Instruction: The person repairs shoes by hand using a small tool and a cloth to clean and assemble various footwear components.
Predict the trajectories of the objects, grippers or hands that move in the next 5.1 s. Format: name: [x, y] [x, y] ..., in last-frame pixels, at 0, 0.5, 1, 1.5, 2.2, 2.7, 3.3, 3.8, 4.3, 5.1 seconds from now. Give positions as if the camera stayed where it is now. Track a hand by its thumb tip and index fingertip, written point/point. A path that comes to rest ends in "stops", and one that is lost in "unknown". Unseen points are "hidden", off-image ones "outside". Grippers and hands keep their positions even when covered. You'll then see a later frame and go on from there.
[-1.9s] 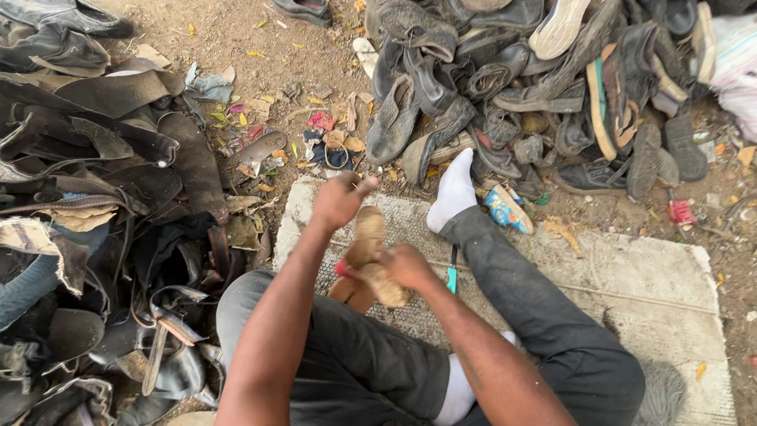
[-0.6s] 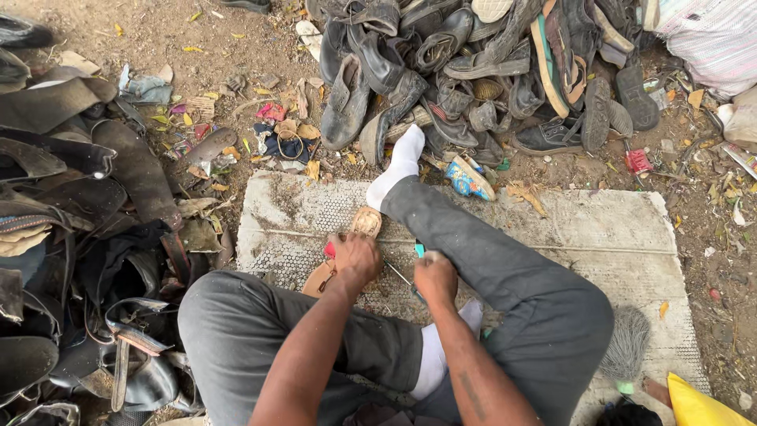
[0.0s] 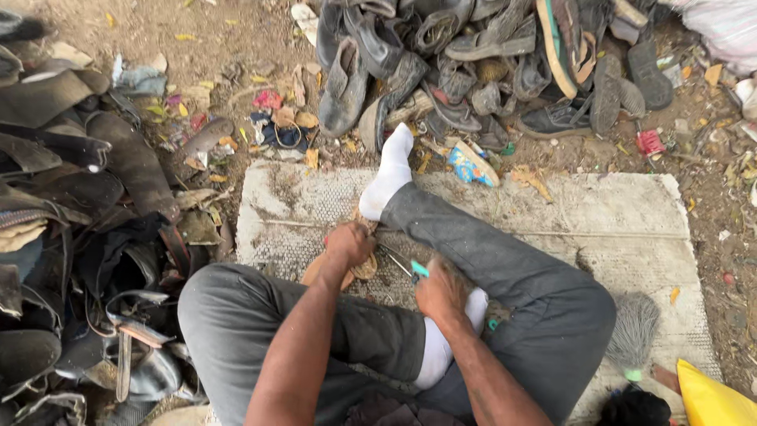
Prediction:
teal-handled knife: [416, 267] [399, 236] [390, 252] [389, 246] [370, 239] [374, 267] [359, 225] [366, 240] [354, 235] [400, 252]
tan sandal upper with red-lined strap: [343, 263] [350, 263] [353, 262] [352, 260] [343, 256] [338, 254] [340, 260] [336, 261] [334, 259] [325, 251]
left hand: [374, 237]/[362, 238] [364, 236]/[359, 246] [365, 239]/[364, 242] [363, 238]/[360, 243] [354, 232]/[357, 238] [345, 231]/[347, 236] [350, 225]/[339, 225] [354, 231]/[343, 227] [337, 229]/[335, 229] [340, 272]/[325, 246]
right hand: [421, 279]/[432, 267] [406, 254]/[410, 257] [396, 269]/[398, 252] [396, 259]/[396, 242] [378, 258]/[379, 246] [382, 284]/[381, 271] [369, 241]/[365, 223] [371, 256]/[370, 235] [364, 247]/[357, 230] [404, 288]/[410, 258]

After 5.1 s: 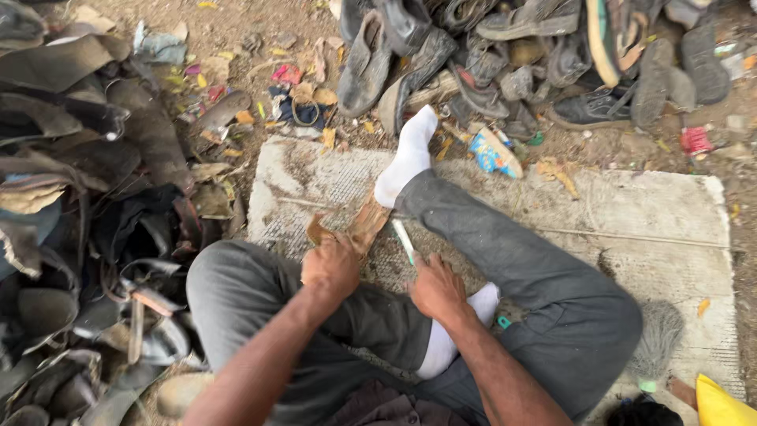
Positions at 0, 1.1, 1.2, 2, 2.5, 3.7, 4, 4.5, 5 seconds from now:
teal-handled knife: [408, 247] [397, 238] [397, 237] [429, 255] [386, 209] [388, 228] [393, 247] [394, 249] [430, 225]
tan sandal upper with red-lined strap: [331, 240] [344, 294] [336, 289] [362, 223] [363, 235] [354, 247] [345, 255] [365, 319] hidden
tan sandal sole: [368, 222] [378, 229] [378, 229] [389, 192] stops
left hand: [345, 263]/[332, 235] [341, 341]/[326, 294] [337, 324]/[322, 277] [347, 253]/[344, 229] [356, 270]/[353, 238] [337, 306]/[337, 263] [327, 319]/[328, 272] [315, 337]/[314, 295] [315, 239]/[298, 224]
right hand: [410, 284]/[419, 253] [384, 247]/[383, 247] [385, 246]/[384, 250] [432, 281]/[443, 283] [408, 226]/[396, 207] [406, 256]/[401, 235] [409, 272]/[404, 246] [404, 276]/[401, 245] [445, 247]/[443, 229]

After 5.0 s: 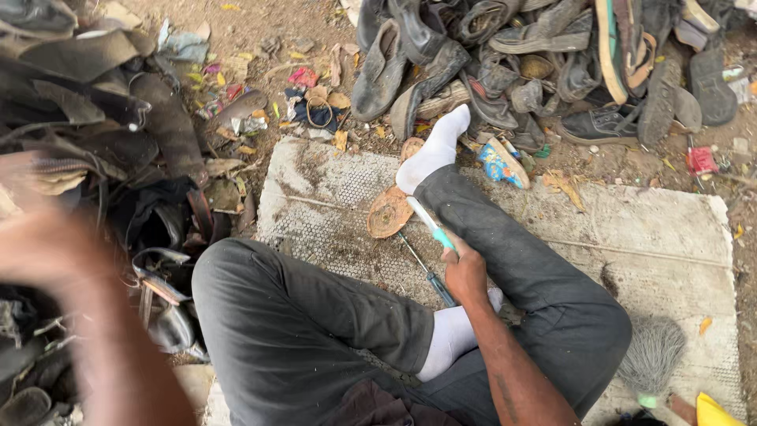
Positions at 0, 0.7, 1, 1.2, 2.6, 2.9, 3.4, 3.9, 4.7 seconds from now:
teal-handled knife: [434, 228] [428, 237] [430, 249] stops
tan sandal sole: [394, 204] [351, 161] [403, 221] [394, 208] [388, 245] [461, 197] hidden hidden hidden
worn dark shoe with beige sole: [428, 85] [428, 85] [428, 85] [428, 85] [428, 85] [428, 85] [428, 85] [422, 86] [357, 216]
left hand: [321, 238]/[305, 222] [339, 213]/[330, 222] [358, 266]/[367, 245] [362, 238]/[356, 222] [338, 216]/[340, 224] [388, 230]/[379, 215] [373, 201]/[367, 197] [370, 174]/[355, 159] [325, 177]/[337, 192]
right hand: [447, 251]/[446, 233] [439, 250]/[442, 237] [463, 220]/[446, 213] [436, 242]/[430, 230] [455, 224]/[446, 225] [504, 221]/[491, 222] [593, 158]/[621, 149] [387, 117]/[400, 130] [364, 212]/[356, 220]

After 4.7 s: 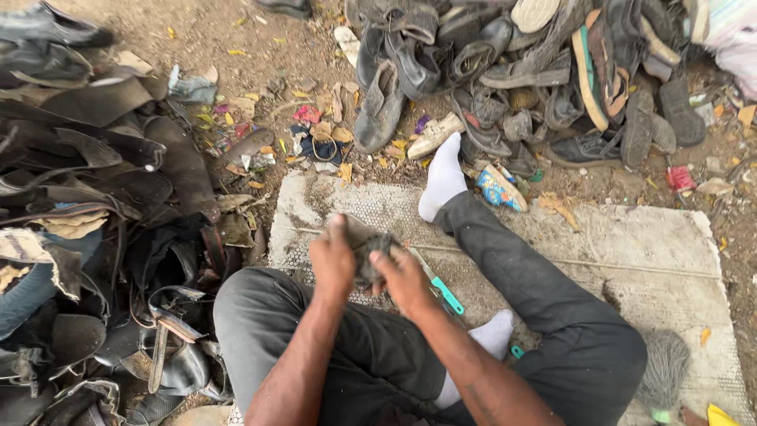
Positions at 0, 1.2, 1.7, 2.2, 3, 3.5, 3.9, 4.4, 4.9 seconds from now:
teal-handled knife: [438, 284] [438, 284] [438, 284] [438, 284] [438, 284] [438, 284] [438, 284] [438, 284] [441, 299]
worn dark shoe with beige sole: [369, 254] [278, 180] [400, 290] hidden hidden hidden hidden hidden hidden
dark sandal with red-trimmed strap: [481, 133] [481, 133] [481, 133] [481, 133] [422, 160] [348, 244] [359, 242] [380, 247] [383, 247]
small dusty grey-brown shoe: [523, 127] [523, 127] [523, 127] [523, 127] [457, 170] [421, 241] [549, 171] stops
dark-handled screwdriver: [440, 298] [440, 298] [440, 298] [440, 298] [440, 298] [440, 298] [440, 298] [444, 275] [460, 287]
left hand: [336, 219]/[347, 232] [280, 217]/[293, 224] [362, 220]/[366, 226] [373, 274]/[365, 244] [366, 257]/[361, 250] [377, 245]/[356, 232] [378, 260]/[361, 226] [387, 261]/[383, 240] [388, 250]/[384, 246]
right hand: [375, 250]/[368, 258] [271, 202]/[259, 185] [408, 237]/[404, 232] [679, 172]/[668, 167] [427, 205]/[470, 171] [412, 277]/[431, 268] [461, 260]/[469, 254] [447, 294]/[456, 291] [433, 309]/[446, 311]

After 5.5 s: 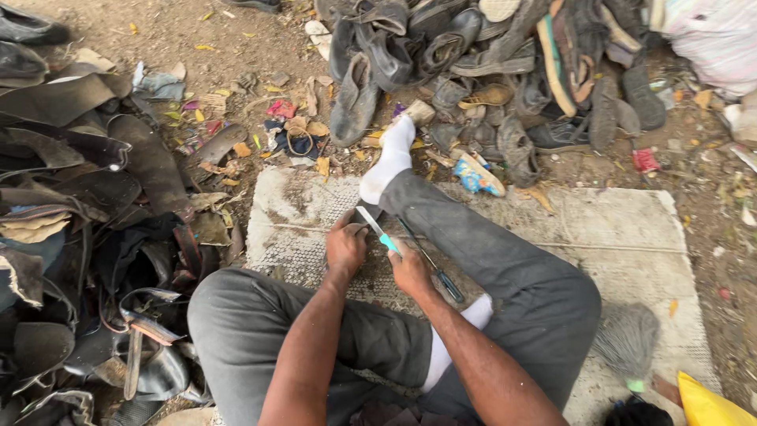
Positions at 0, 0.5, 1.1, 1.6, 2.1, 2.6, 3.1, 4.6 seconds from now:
teal-handled knife: [381, 234] [385, 250] [369, 244] [383, 229] [357, 215] [357, 233] [365, 238] [408, 265]
left hand: [364, 231]/[362, 226] [361, 232]/[362, 227] [352, 231]/[352, 228] [351, 221]/[344, 222] [343, 219]/[341, 223] [339, 215]/[338, 217] [314, 209]/[320, 212] [77, 268]/[101, 238]
right hand: [389, 252]/[391, 236] [390, 268]/[391, 247] [374, 264]/[378, 249] [389, 245]/[391, 227] [362, 228]/[364, 211] [363, 249]/[364, 231] [370, 255]/[371, 241] [400, 279]/[400, 272]

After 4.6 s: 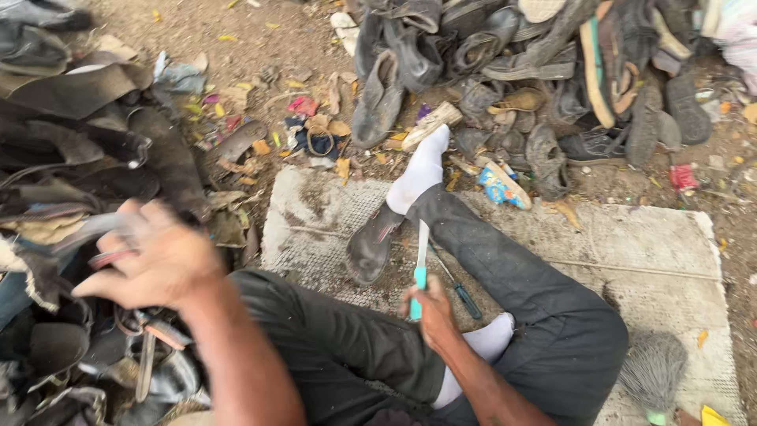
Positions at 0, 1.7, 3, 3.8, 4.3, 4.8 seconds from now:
teal-handled knife: [420, 271] [423, 127] [436, 286] [385, 231] [402, 277] [379, 239]
black leather sandal: [413, 58] [413, 58] [360, 224] stops
left hand: [90, 268]/[114, 240] [343, 218]/[332, 207] [372, 240]/[368, 237] [369, 240]/[370, 234] [369, 231]/[366, 235] [369, 228]/[362, 231]
right hand: [411, 285]/[412, 278] [411, 127]/[420, 124] [438, 296]/[431, 294] [390, 242]/[392, 247] [401, 284]/[401, 284] [384, 251]/[379, 254]

